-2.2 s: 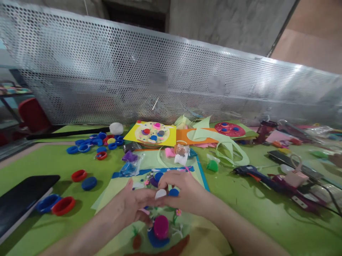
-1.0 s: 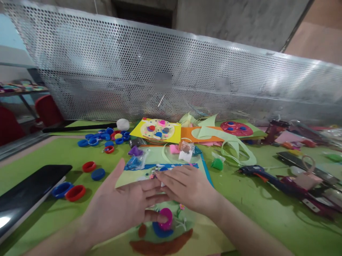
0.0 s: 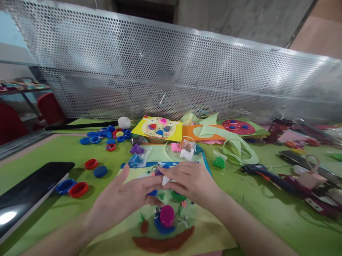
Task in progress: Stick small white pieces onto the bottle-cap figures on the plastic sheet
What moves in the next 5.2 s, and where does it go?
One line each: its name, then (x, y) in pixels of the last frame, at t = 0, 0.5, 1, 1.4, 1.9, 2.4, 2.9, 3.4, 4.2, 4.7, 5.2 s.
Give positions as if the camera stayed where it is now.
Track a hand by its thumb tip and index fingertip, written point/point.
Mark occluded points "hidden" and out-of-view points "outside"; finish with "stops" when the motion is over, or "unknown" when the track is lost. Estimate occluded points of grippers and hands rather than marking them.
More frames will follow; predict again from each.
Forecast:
small white clay piece: (166, 181) (169, 182) (166, 179) (166, 179) (163, 180) (162, 171) (160, 173) (159, 171) (162, 173) (167, 179) (168, 176)
left hand: (134, 163)/(170, 179) (136, 164)/(171, 179) (133, 158)/(168, 178) (135, 159)/(172, 179) (133, 155)/(171, 178) (129, 154)/(166, 174) (129, 152)/(166, 173) (127, 152)/(165, 171) (129, 161)/(160, 171) (136, 173)/(165, 172) (149, 199)/(166, 171)
right hand: (163, 185)/(159, 171) (162, 189)/(158, 171) (162, 192)/(158, 175) (165, 179)/(159, 175) (165, 180)/(160, 178) (172, 176)/(161, 159) (172, 179)/(160, 170) (178, 178)/(161, 165) (169, 177)/(164, 151) (161, 184)/(158, 181) (161, 183)/(165, 186)

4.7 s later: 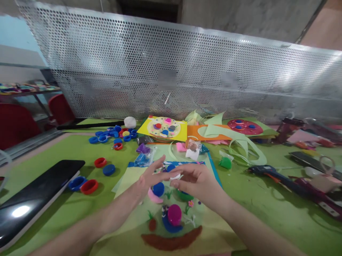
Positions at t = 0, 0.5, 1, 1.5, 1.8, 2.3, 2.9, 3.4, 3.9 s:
small white clay piece: (175, 178) (176, 175) (175, 170) (166, 175) (162, 178) (150, 174) (149, 164) (150, 165) hidden
left hand: (146, 172)/(173, 171) (159, 198)/(174, 170) unknown
right hand: (169, 183)/(166, 180) (170, 182)/(173, 185) (175, 176)/(173, 178) (169, 185)/(164, 189) (169, 190)/(156, 183) (169, 190)/(160, 182) (169, 190)/(161, 185) (170, 192)/(161, 187) (171, 193)/(160, 189)

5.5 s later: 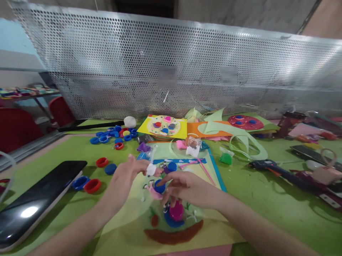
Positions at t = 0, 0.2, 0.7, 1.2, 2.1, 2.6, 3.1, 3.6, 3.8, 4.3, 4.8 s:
small white clay piece: (151, 169) (148, 171) (154, 169) (158, 163) (148, 161) (152, 165) (145, 165) (154, 168) (155, 167) (156, 164) (154, 172)
left hand: (142, 154)/(153, 174) (150, 159)/(150, 176) (157, 171)/(155, 181) (155, 166)/(155, 178) (152, 161)/(156, 168) (156, 168)/(159, 165) (148, 157)/(155, 175) (161, 168)/(163, 160) (160, 168)/(164, 167) (159, 166)/(163, 158) (160, 174)/(159, 183)
right hand: (169, 193)/(160, 190) (171, 194)/(159, 189) (171, 196)/(160, 190) (174, 197)/(160, 191) (174, 196)/(160, 190) (175, 197)/(159, 192) (174, 196)/(161, 191) (169, 195)/(160, 193) (171, 197)/(159, 195) stops

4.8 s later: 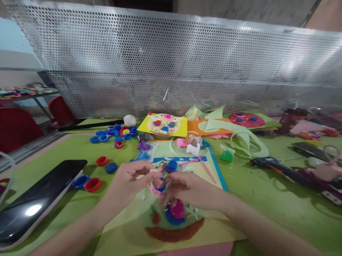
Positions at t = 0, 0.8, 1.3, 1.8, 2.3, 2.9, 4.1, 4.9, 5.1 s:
small white clay piece: (154, 171) (156, 170) (165, 183) (165, 181) (166, 179) (167, 186) (166, 185) (168, 180) (167, 182)
left hand: (161, 172)/(159, 182) (160, 170)/(169, 159) (165, 180)/(170, 155) (163, 183)/(178, 171) (164, 182)/(173, 167) (171, 193)/(177, 183) (165, 181)/(174, 179) (168, 186)/(176, 178) (170, 187)/(173, 164)
right hand: (172, 197)/(160, 194) (172, 191)/(159, 188) (161, 191)/(160, 191) (163, 192)/(167, 186) (165, 187)/(166, 185) (163, 190)/(174, 186) (163, 188)/(167, 186) (168, 179)/(168, 185) (165, 185)/(165, 183)

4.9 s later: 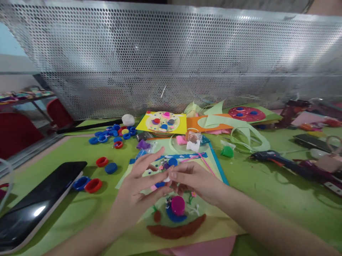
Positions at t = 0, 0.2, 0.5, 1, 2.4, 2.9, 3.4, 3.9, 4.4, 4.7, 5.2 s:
small white clay piece: (167, 178) (166, 181) (166, 187) (166, 189) (162, 179) (162, 177) (162, 176) (160, 172) (159, 169) (158, 170) (156, 168)
left hand: (168, 184)/(175, 176) (169, 185)/(172, 161) (169, 188)/(177, 175) (167, 186)/(176, 181) (162, 177)/(171, 170) (159, 172)/(162, 173) (164, 177)/(169, 168) (163, 175)/(169, 175) (159, 164)/(163, 166) (159, 164)/(163, 164) (156, 158)/(163, 164)
right hand: (167, 177)/(167, 183) (164, 183)/(164, 182) (166, 187)/(162, 185) (167, 191)/(163, 202) (168, 194)/(156, 183) (172, 191)/(154, 181) (170, 193)/(157, 182) (177, 191)/(155, 173) (178, 188)/(158, 173) (178, 188)/(157, 175) (179, 191)/(156, 178)

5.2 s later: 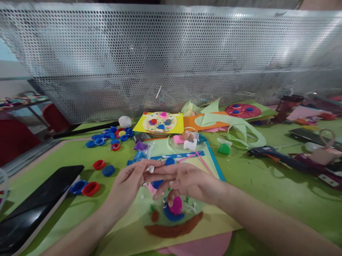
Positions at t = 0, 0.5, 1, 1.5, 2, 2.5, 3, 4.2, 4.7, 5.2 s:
small white clay piece: (151, 169) (151, 169) (151, 169) (149, 172) (153, 171) (150, 160) (147, 168) (149, 163) (154, 165) hidden
left hand: (151, 159)/(159, 164) (156, 171)/(159, 168) (158, 168)/(159, 168) (152, 162)/(157, 169) (153, 163)/(152, 166) (157, 164)/(157, 154) (157, 166)/(158, 169) (156, 164)/(160, 161) (155, 163)/(161, 167) (162, 183)/(169, 161)
right hand: (173, 190)/(150, 179) (172, 191)/(152, 183) (172, 190)/(151, 180) (170, 190)/(149, 182) (168, 192)/(148, 180) (167, 193)/(150, 180) (167, 193)/(149, 182) (166, 197)/(148, 184) (166, 198)/(148, 184) (163, 167)/(160, 181)

